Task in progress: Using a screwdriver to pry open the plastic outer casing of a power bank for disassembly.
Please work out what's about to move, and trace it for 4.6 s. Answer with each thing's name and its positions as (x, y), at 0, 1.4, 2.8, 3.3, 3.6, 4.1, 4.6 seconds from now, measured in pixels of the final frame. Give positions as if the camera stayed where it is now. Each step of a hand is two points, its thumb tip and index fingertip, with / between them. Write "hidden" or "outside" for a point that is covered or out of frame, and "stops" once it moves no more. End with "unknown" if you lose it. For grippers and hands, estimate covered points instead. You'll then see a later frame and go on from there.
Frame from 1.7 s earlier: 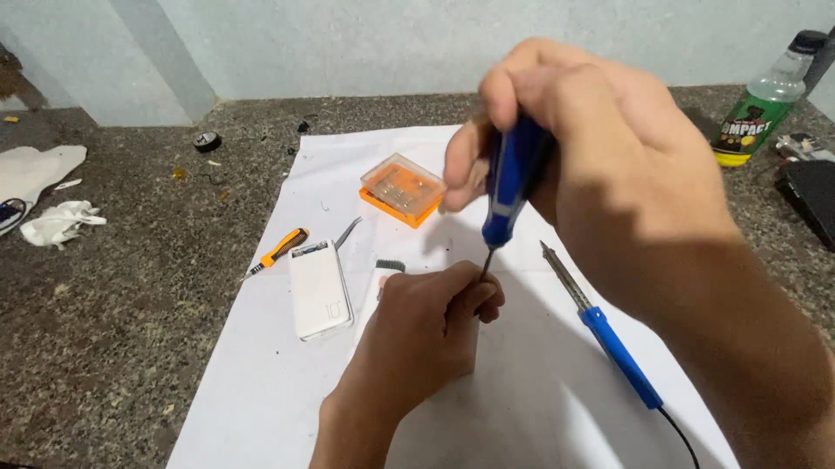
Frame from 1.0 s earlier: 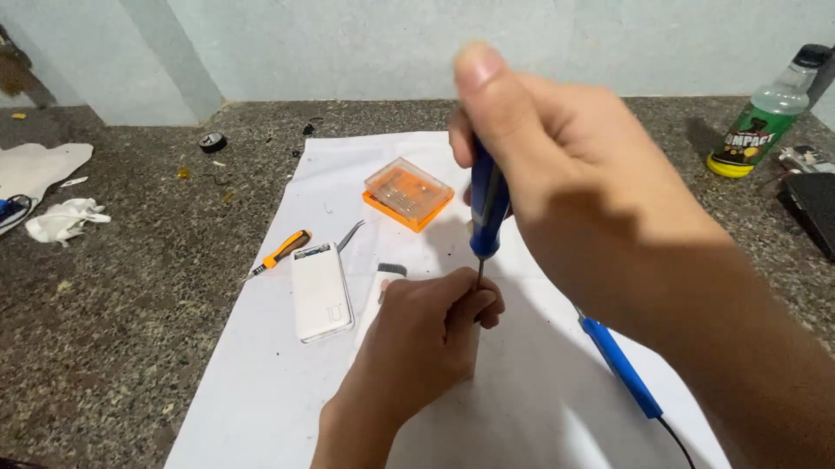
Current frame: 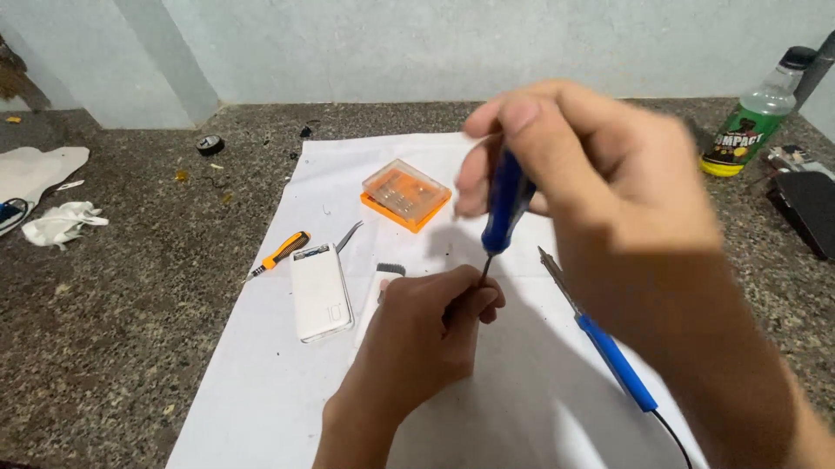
blue-handled screwdriver: (505, 206) (551, 242) (574, 415) (576, 414) (574, 410) (575, 411) (584, 394)
dark open-ended power bank: (463, 344) (442, 344) (478, 425) (476, 362) (450, 365) (448, 365) (480, 364)
left hand: (475, 299)/(477, 318) (481, 344)/(483, 320) (483, 436)/(496, 407) (458, 335)/(465, 323) (420, 329)/(442, 346) (420, 322)/(442, 345) (443, 322)/(470, 325)
right hand: (518, 106)/(477, 157) (530, 141)/(555, 212) (535, 391)/(553, 417) (533, 390)/(554, 418) (532, 391)/(551, 419) (532, 391)/(552, 418) (597, 330)/(577, 358)

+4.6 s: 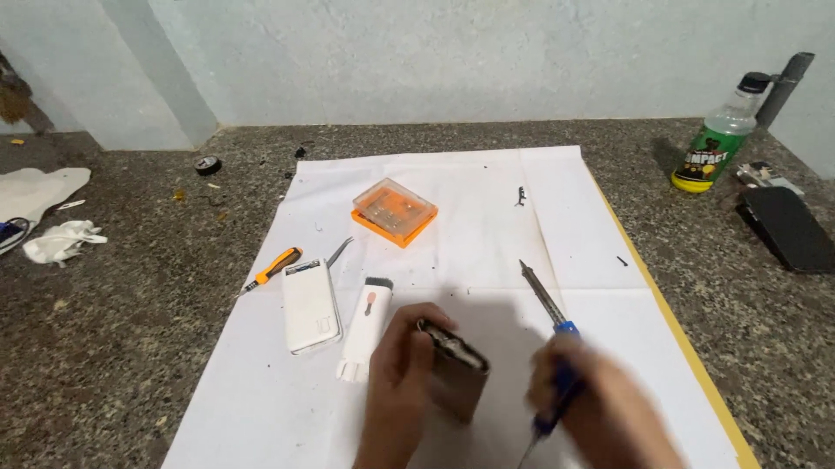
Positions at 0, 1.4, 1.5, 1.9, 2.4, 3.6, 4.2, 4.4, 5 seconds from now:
blue-handled screwdriver: (557, 397) (475, 267) (442, 283) (408, 310) (420, 297) (423, 283) (427, 279) (437, 291) (427, 282)
dark open-ended power bank: (455, 367) (453, 361) (453, 360) (439, 374) (458, 356) (453, 374) (459, 366) (460, 363) (453, 374)
left hand: (421, 329)/(447, 332) (473, 340)/(501, 362) (474, 340)/(504, 360) (462, 364)/(435, 384) (467, 342)/(500, 331) (467, 363)/(490, 359) (468, 358)/(503, 346) (468, 356)/(503, 344) (468, 361)/(480, 371)
right hand: (568, 336)/(551, 363) (499, 168)/(475, 250) (449, 193)/(431, 270) (380, 197)/(368, 268) (363, 196)/(355, 267) (441, 199)/(429, 268) (442, 185)/(425, 263) (425, 167)/(421, 274) (413, 175)/(415, 264)

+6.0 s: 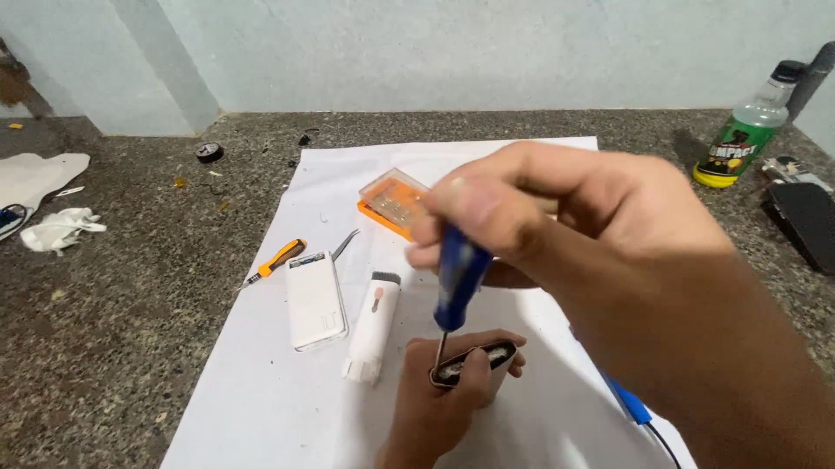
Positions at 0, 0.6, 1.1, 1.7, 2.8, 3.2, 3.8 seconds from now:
blue-handled screwdriver: (458, 281) (460, 289) (441, 305) (437, 310) (456, 298) (441, 287) (447, 288)
left hand: (481, 355)/(523, 346) (484, 360)/(525, 349) (477, 359)/(501, 351) (473, 353)/(497, 347) (515, 364)/(516, 342) (518, 367)/(517, 349) (515, 370)/(514, 359)
right hand: (448, 188)/(412, 215) (506, 177)/(463, 244) (504, 187)/(465, 246) (490, 194)/(462, 265) (472, 210)/(447, 274) (474, 201)/(448, 264) (470, 199)/(442, 260)

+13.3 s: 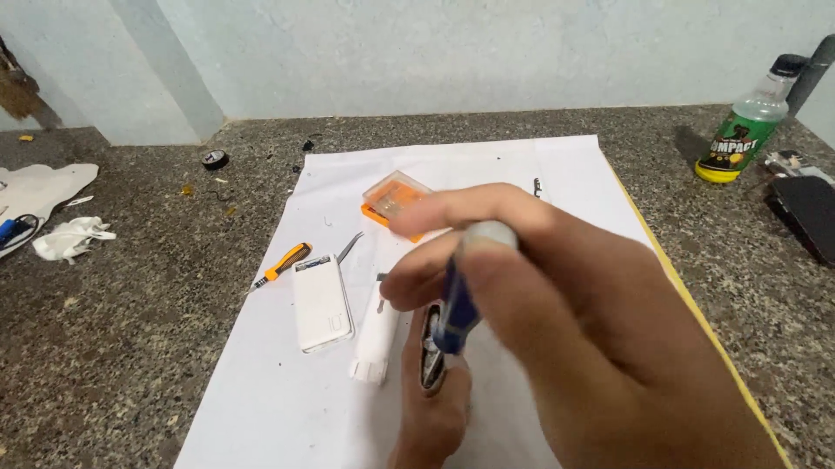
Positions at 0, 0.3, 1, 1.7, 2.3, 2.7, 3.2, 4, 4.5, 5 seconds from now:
blue-handled screwdriver: hidden (552, 281) (525, 406) (541, 400) (606, 324) (623, 258) (591, 259) (594, 258) (473, 298) (470, 326)
dark open-ended power bank: (432, 352) (440, 348) (455, 348) (468, 346) (441, 316) (456, 338) (456, 339) (452, 336) (445, 335) (452, 355)
left hand: (454, 367)/(460, 289) (458, 374)/(459, 344) (466, 360)/(468, 345) (475, 365)/(476, 346) (473, 295)/(455, 296) (483, 323)/(466, 321) (484, 331)/(467, 322) (480, 327)/(464, 318) (470, 322)/(461, 313) (466, 343)/(451, 358)

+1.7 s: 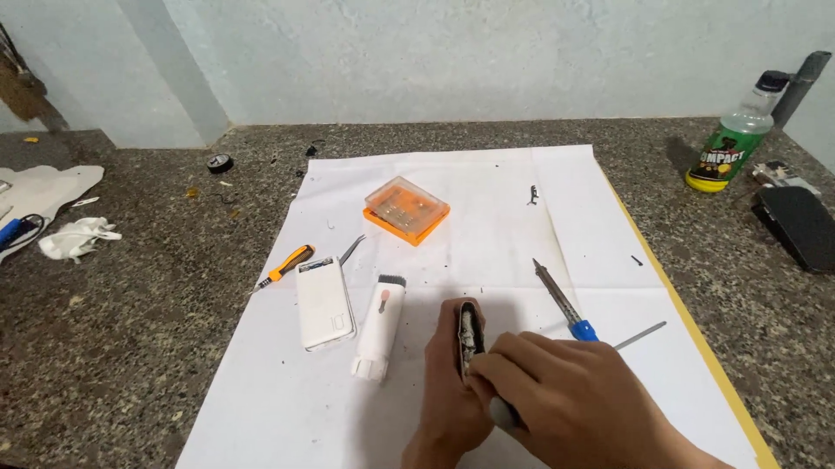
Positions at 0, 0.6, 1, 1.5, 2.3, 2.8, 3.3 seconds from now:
blue-handled screwdriver: (538, 391) (597, 312) (611, 252) (583, 253) (585, 252) (477, 288) (475, 312)
dark open-ended power bank: (468, 341) (442, 313) (457, 334) (457, 335) (453, 333) (446, 331) (452, 351)
left hand: (475, 360)/(476, 341) (473, 293)/(456, 294) (483, 320)/(467, 318) (484, 327)/(468, 319) (480, 324)/(465, 316) (471, 319)/(461, 311) (466, 340)/(452, 353)
right hand: (485, 383)/(479, 380) (577, 279)/(570, 306) (644, 156)/(619, 257) (597, 171)/(582, 259) (606, 165)/(584, 256) (463, 221)/(447, 266) (430, 223)/(415, 268)

